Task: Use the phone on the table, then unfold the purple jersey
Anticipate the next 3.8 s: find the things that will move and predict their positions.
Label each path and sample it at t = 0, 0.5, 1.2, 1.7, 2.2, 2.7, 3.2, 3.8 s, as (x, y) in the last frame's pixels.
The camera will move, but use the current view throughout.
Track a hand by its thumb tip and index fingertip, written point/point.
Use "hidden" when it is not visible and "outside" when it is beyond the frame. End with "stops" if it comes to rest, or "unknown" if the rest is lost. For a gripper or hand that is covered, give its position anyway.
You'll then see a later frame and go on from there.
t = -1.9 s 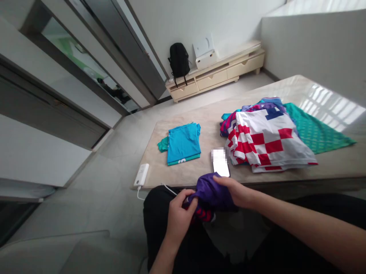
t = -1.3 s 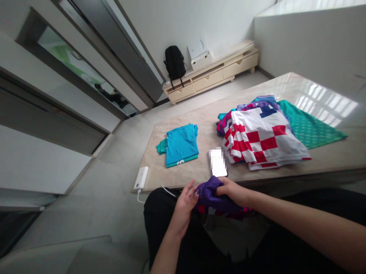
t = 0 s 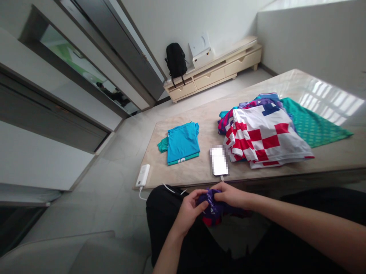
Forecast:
purple jersey with red stripes: (214, 208) (225, 221) (226, 223) (225, 222) (227, 224) (223, 223) (233, 216) (226, 200)
white charging cable: (177, 192) (199, 197) (202, 197) stops
left hand: (209, 201)/(209, 192) (174, 183)/(176, 182) (148, 183)/(137, 181) (147, 184)/(134, 179) (147, 184)/(139, 176) (149, 182)/(140, 178) (151, 174)/(142, 170) (220, 150)/(219, 146)
right hand: (215, 200)/(209, 201) (209, 209)/(217, 215) (212, 210)/(220, 212) (212, 212)/(219, 213) (212, 212)/(219, 213) (213, 213)/(219, 219) (219, 195)/(225, 203) (221, 180)/(219, 187)

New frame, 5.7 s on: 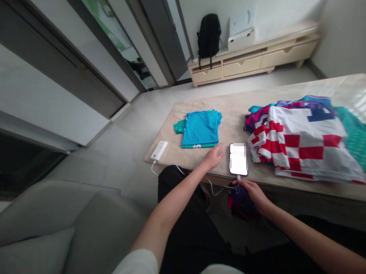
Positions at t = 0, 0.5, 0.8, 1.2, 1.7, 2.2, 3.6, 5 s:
purple jersey with red stripes: (241, 202) (240, 205) (240, 200) (238, 199) (237, 199) (234, 194) (237, 200) (244, 196)
left hand: (223, 152)/(223, 144) (154, 162)/(154, 154) (155, 163)/(157, 153) (162, 158)/(164, 151) (239, 148)/(242, 145) (235, 146)/(239, 142) (230, 166)/(224, 152) (234, 179)/(231, 163)
right hand: (237, 179)/(232, 184) (237, 181)/(233, 183) (236, 179)/(232, 183) (236, 177)/(231, 181) (237, 179)/(233, 182) (238, 177)/(235, 184) (241, 176)/(233, 183) (240, 179)/(247, 165)

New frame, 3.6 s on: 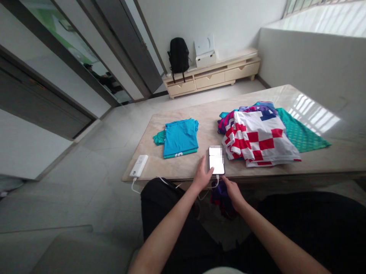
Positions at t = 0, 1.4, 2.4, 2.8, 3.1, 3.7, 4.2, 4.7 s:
purple jersey with red stripes: (222, 199) (228, 193) (226, 196) (226, 196) (226, 198) (228, 199) (225, 194) (225, 194)
white charging cable: (201, 197) (201, 197) (177, 188) (176, 189) (176, 190) (176, 191) (200, 197) (200, 197)
left hand: (212, 167)/(205, 155) (218, 179)/(212, 165) (213, 177)/(210, 178) (213, 175)/(211, 176) (212, 176)/(212, 177) (211, 176)/(210, 175) (210, 179)/(210, 165) (212, 179)/(211, 166)
right hand: (222, 175)/(217, 183) (222, 178)/(226, 164) (223, 180)/(222, 168) (223, 179)/(221, 169) (222, 182)/(221, 170) (223, 178)/(223, 167) (217, 179)/(223, 163) (217, 178)/(224, 162)

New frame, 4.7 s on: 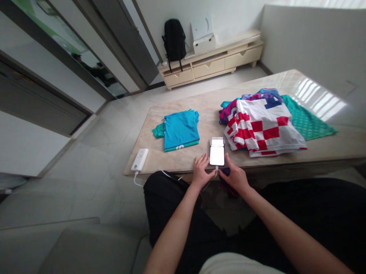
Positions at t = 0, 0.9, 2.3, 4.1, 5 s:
purple jersey with red stripes: (228, 184) (232, 187) (225, 217) (239, 213) (227, 219)
left hand: (215, 170)/(213, 157) (215, 168)/(208, 154) (224, 227)/(222, 217) (211, 207)/(215, 206) (214, 207)/(217, 209)
right hand: (220, 169)/(227, 153) (228, 168)/(230, 152) (246, 217)/(238, 209) unknown

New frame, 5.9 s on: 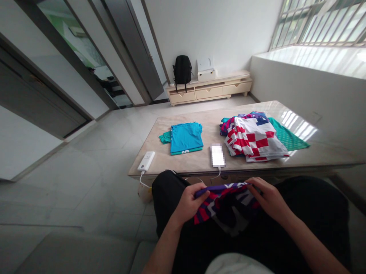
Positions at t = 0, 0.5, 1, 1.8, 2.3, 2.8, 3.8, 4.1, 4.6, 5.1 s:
purple jersey with red stripes: (225, 201) (225, 197) (220, 210) (224, 213) (234, 200) (238, 197) (241, 193) (241, 194) (242, 198) (237, 193)
left hand: (211, 190)/(209, 197) (216, 184)/(215, 187) (222, 185)/(228, 192) (215, 190)/(228, 208) (221, 209)/(224, 211) (218, 193)/(218, 195) (224, 200)/(221, 198) (227, 203)/(228, 202) (226, 196)/(225, 194) (217, 191)/(215, 189)
right hand: (248, 186)/(245, 186) (237, 191)/(233, 177) (222, 214)/(217, 186) (227, 190)/(228, 195) (241, 181)/(242, 181) (258, 176)/(257, 173) (259, 175)/(255, 172) (255, 180)/(249, 179) (260, 180)/(251, 176) (258, 175)/(250, 166)

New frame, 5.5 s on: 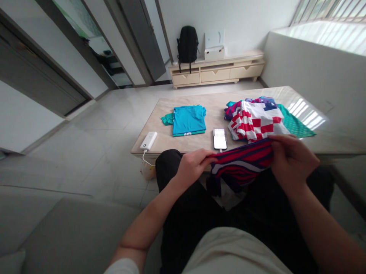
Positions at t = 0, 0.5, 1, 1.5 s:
purple jersey with red stripes: (241, 164) (246, 143) (249, 131) (228, 168)
left hand: (217, 160)/(218, 156) (217, 127)/(217, 128) (215, 114)/(215, 114) (236, 139)/(236, 142)
right hand: (273, 141)/(268, 136) (279, 108)/(267, 99) (295, 66)/(277, 62) (248, 149)/(229, 148)

